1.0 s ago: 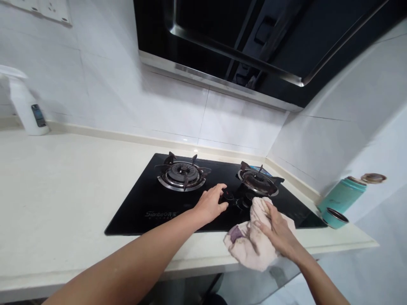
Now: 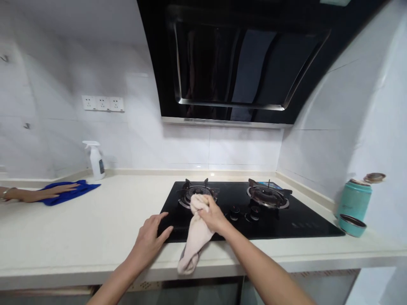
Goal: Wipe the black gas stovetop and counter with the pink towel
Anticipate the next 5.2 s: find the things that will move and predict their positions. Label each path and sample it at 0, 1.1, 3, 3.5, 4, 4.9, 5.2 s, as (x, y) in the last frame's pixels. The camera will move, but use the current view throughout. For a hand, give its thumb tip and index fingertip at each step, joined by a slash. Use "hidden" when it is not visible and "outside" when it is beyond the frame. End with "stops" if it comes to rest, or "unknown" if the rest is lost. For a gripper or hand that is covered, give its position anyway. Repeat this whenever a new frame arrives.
pink towel: (197, 230) (226, 205) hidden hidden (324, 282) (269, 249) (219, 249)
left hand: (169, 227)/(168, 216) (166, 235)/(167, 227) outside unknown
right hand: (200, 211)/(200, 196) (222, 208)/(226, 196) unknown

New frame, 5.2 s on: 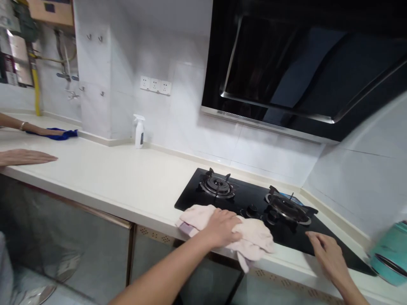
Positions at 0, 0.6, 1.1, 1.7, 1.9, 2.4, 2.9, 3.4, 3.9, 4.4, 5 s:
pink towel: (232, 233) (141, 194) (150, 196) (178, 204) (179, 200) (189, 212) (218, 204) (217, 212) (153, 207) (146, 211) (202, 228)
left hand: (242, 236)/(242, 224) (153, 193)/(150, 185) (178, 190)/(175, 186) (209, 202)/(203, 200) (208, 194)/(209, 186) (222, 211)/(224, 205) (245, 200)/(246, 195) (242, 213)/(240, 206) (176, 199)/(173, 191) (162, 202)/(156, 204) (224, 216)/(218, 216)
right hand: (311, 235)/(306, 236) (297, 240)/(294, 240) (294, 240)/(291, 239) (295, 241)/(291, 239) (295, 242)/(291, 239) (295, 241)/(291, 239) (296, 240)/(292, 238) (295, 239)/(291, 237) stops

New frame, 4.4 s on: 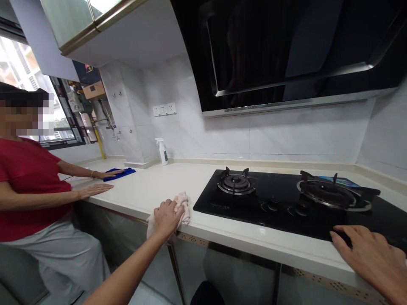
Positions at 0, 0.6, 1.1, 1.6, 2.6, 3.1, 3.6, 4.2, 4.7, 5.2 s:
pink towel: (170, 215) (218, 226) (237, 208) (236, 212) (273, 195) hidden hidden (265, 192) (263, 190) (250, 200)
left hand: (181, 207)/(178, 209) (238, 212)/(233, 213) (259, 200)/(256, 195) (225, 211)/(229, 204) (254, 218)/(258, 202) (253, 217)/(260, 212) (254, 221)/(259, 209) (251, 217)/(252, 193) (246, 195)/(246, 182) (250, 198)/(251, 192)
right hand: (333, 233)/(332, 229) (332, 230)/(330, 226) (332, 230)/(330, 227) (300, 198)/(293, 200) (269, 177)/(278, 178) unknown

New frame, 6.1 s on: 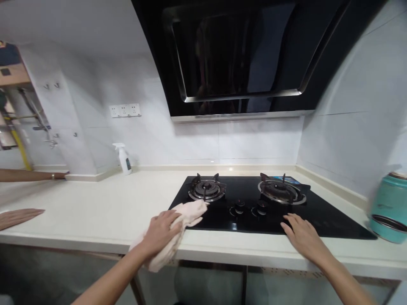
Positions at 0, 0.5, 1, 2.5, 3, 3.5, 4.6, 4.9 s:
pink towel: (172, 229) (145, 232) (222, 242) (263, 205) (255, 201) (247, 198) (287, 221) (272, 231)
left hand: (178, 222)/(181, 216) (151, 225)/(150, 224) (245, 239)/(240, 238) (223, 216)/(225, 217) (223, 217)/(224, 216) (223, 218)/(225, 218) (223, 214)/(225, 216) (222, 213)/(224, 216)
right hand: (284, 224)/(283, 217) (284, 227)/(282, 219) (284, 225)/(282, 219) (238, 190)/(234, 189) unknown

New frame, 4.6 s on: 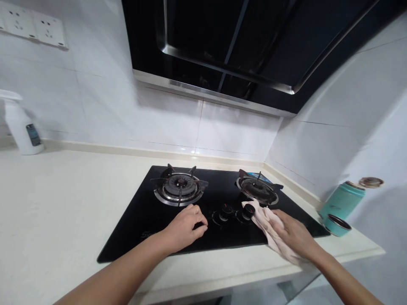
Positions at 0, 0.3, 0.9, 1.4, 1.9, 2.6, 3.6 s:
pink towel: (272, 229) (263, 246) (229, 228) (224, 251) (275, 245) (282, 253) (218, 262)
left hand: (205, 228)/(207, 229) (205, 227)/(206, 229) (203, 224)/(206, 226) (199, 216)/(204, 218) (201, 221)/(203, 222) (195, 232)/(196, 227) (151, 245)/(154, 232)
right hand: (271, 221)/(267, 216) (262, 239)/(261, 237) (238, 209)/(236, 200) (234, 250)/(232, 242) (286, 224)/(280, 214) (288, 258)/(272, 241) (221, 264)/(219, 247)

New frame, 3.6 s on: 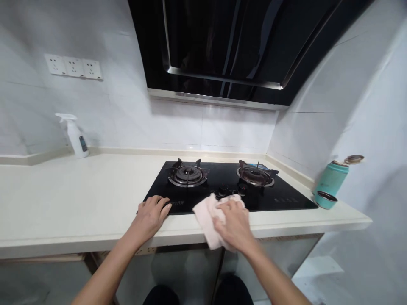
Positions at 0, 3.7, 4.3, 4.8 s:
pink towel: (215, 219) (219, 235) (57, 251) (111, 238)
left hand: (169, 206)/(170, 201) (228, 255)/(227, 226) (62, 269)/(69, 233) (115, 255)/(119, 227)

